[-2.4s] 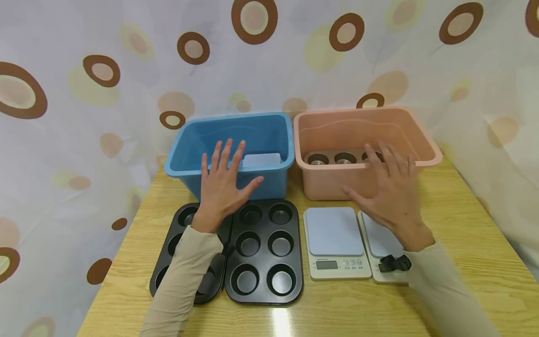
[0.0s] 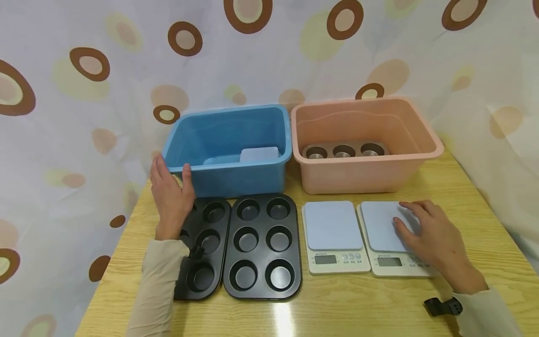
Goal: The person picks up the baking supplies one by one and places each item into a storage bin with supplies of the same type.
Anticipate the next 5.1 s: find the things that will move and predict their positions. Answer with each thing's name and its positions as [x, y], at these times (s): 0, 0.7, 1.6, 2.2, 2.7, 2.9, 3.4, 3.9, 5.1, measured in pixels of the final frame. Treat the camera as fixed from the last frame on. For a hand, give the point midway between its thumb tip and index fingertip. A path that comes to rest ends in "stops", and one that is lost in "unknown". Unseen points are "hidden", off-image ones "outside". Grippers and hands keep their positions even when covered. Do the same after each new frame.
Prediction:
white digital kitchen scale: [394, 237] [394, 237] [394, 237] [395, 236] [396, 236] [397, 236] [398, 236] [408, 234] hidden
right hand: [399, 212] [404, 215] [411, 219] [417, 217] [417, 213] [419, 212] [419, 210] [427, 208] unknown

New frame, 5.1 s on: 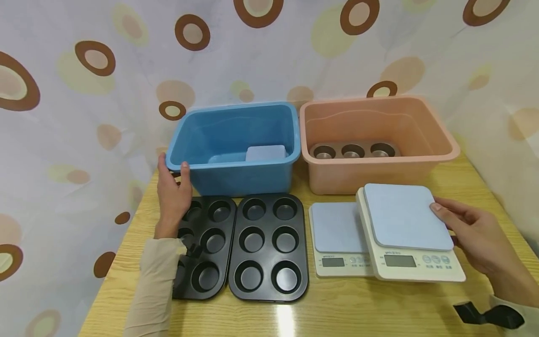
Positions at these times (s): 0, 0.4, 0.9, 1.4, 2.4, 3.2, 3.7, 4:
white digital kitchen scale: hidden [402, 226] [392, 218] [374, 202] [349, 182] [325, 166] [314, 148] [305, 145]

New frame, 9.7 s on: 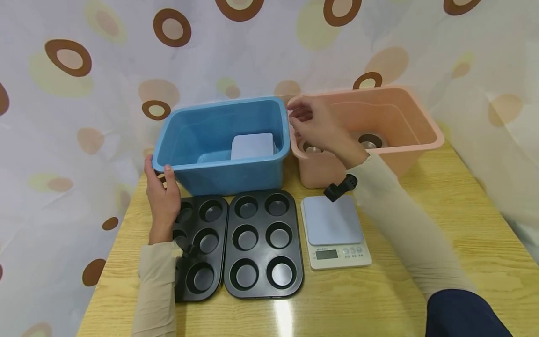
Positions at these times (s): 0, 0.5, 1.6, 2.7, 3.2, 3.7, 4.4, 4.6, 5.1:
right hand: [294, 116] [314, 128] [337, 150] [347, 179] [354, 187] [355, 192] [355, 200] stops

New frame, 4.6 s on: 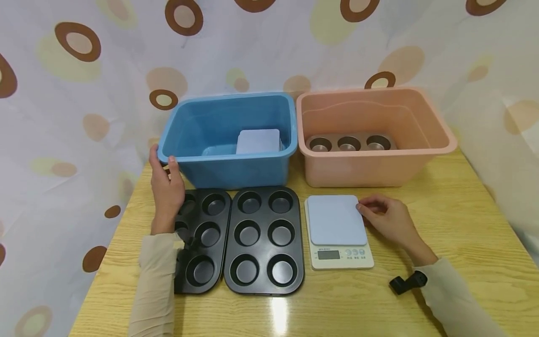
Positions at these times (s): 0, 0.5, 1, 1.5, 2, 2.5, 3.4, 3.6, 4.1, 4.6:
white digital kitchen scale: [338, 231] [338, 232] [340, 231] [341, 231] [340, 233] [339, 226] [343, 215] [344, 213] [340, 209] [332, 199]
right hand: [360, 205] [360, 205] [362, 204] [362, 199] [361, 199] [363, 194] [373, 184] [372, 181] [370, 175] [365, 166]

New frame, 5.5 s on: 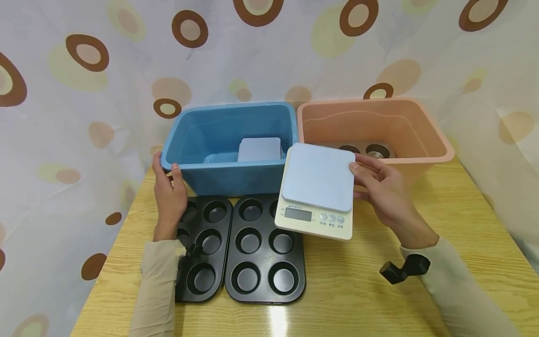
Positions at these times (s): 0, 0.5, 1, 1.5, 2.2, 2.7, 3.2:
white digital kitchen scale: [317, 190] [312, 184] [308, 173] [301, 165] [294, 155] [285, 147] [271, 140]
right hand: [356, 161] [352, 154] [347, 145] [339, 137] [332, 129] [322, 122] [308, 117]

